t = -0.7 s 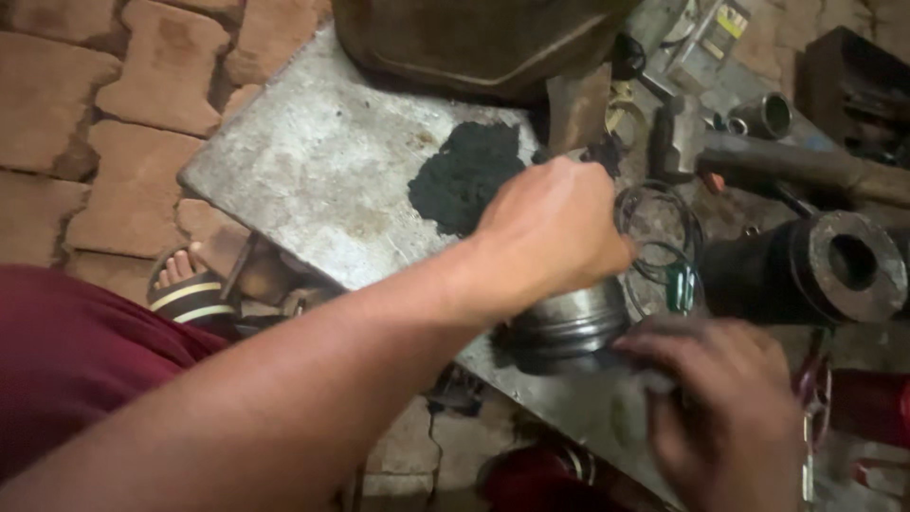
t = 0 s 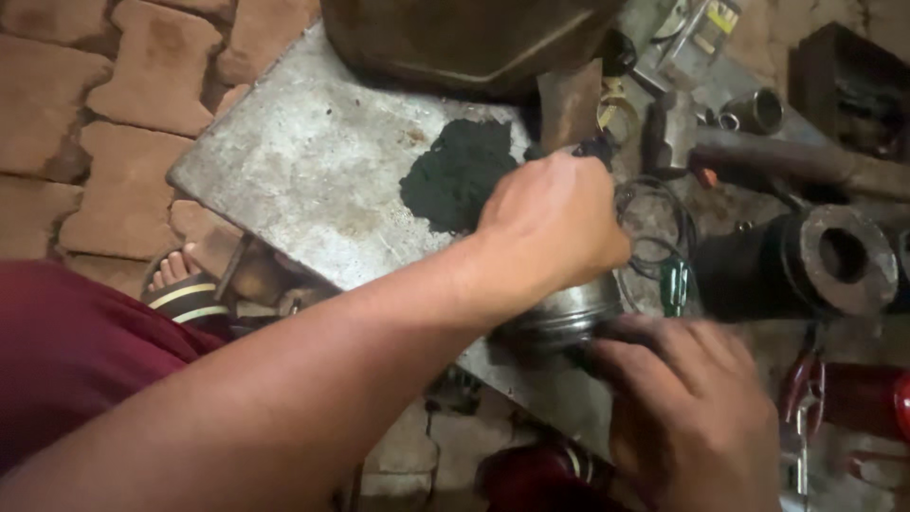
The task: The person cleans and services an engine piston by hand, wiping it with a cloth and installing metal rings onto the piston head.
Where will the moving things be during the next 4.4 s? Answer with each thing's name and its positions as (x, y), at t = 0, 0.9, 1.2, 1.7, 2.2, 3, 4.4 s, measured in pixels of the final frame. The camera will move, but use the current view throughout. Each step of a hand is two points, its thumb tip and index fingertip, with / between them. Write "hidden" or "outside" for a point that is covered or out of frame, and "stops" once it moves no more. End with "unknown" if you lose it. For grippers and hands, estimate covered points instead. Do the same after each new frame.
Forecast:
grooved metal engine piston: (560, 307) (562, 318) (566, 316) (564, 315) (576, 316) (581, 310) (547, 310)
curved metal piston ring piece: (594, 361) (646, 366) (657, 358) (624, 356) hidden hidden (653, 355)
left hand: (608, 239)/(587, 223) (615, 244)/(590, 229) (617, 241)/(594, 225) (623, 249)/(593, 222) (628, 247)/(604, 226) (634, 250)/(602, 228) (593, 241)/(568, 212)
right hand: (634, 392)/(605, 348) (677, 397)/(643, 323) (679, 393)/(659, 330) (642, 363)/(637, 330) (593, 388)/(614, 337) (623, 382)/(622, 344) (633, 372)/(633, 314)

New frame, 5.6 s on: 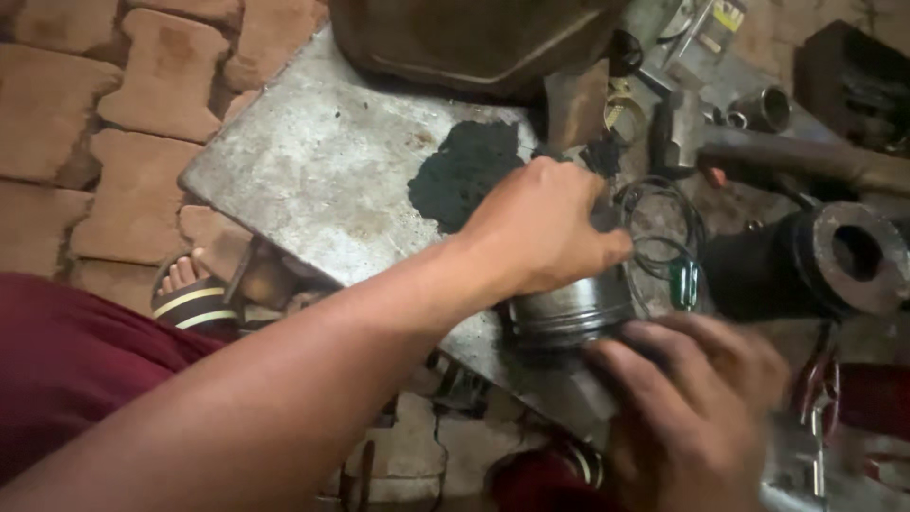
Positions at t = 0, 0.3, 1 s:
curved metal piston ring piece: (597, 373) (656, 361) (664, 354)
right hand: (637, 388)/(614, 332) (659, 356)/(647, 318) (672, 363)/(659, 311)

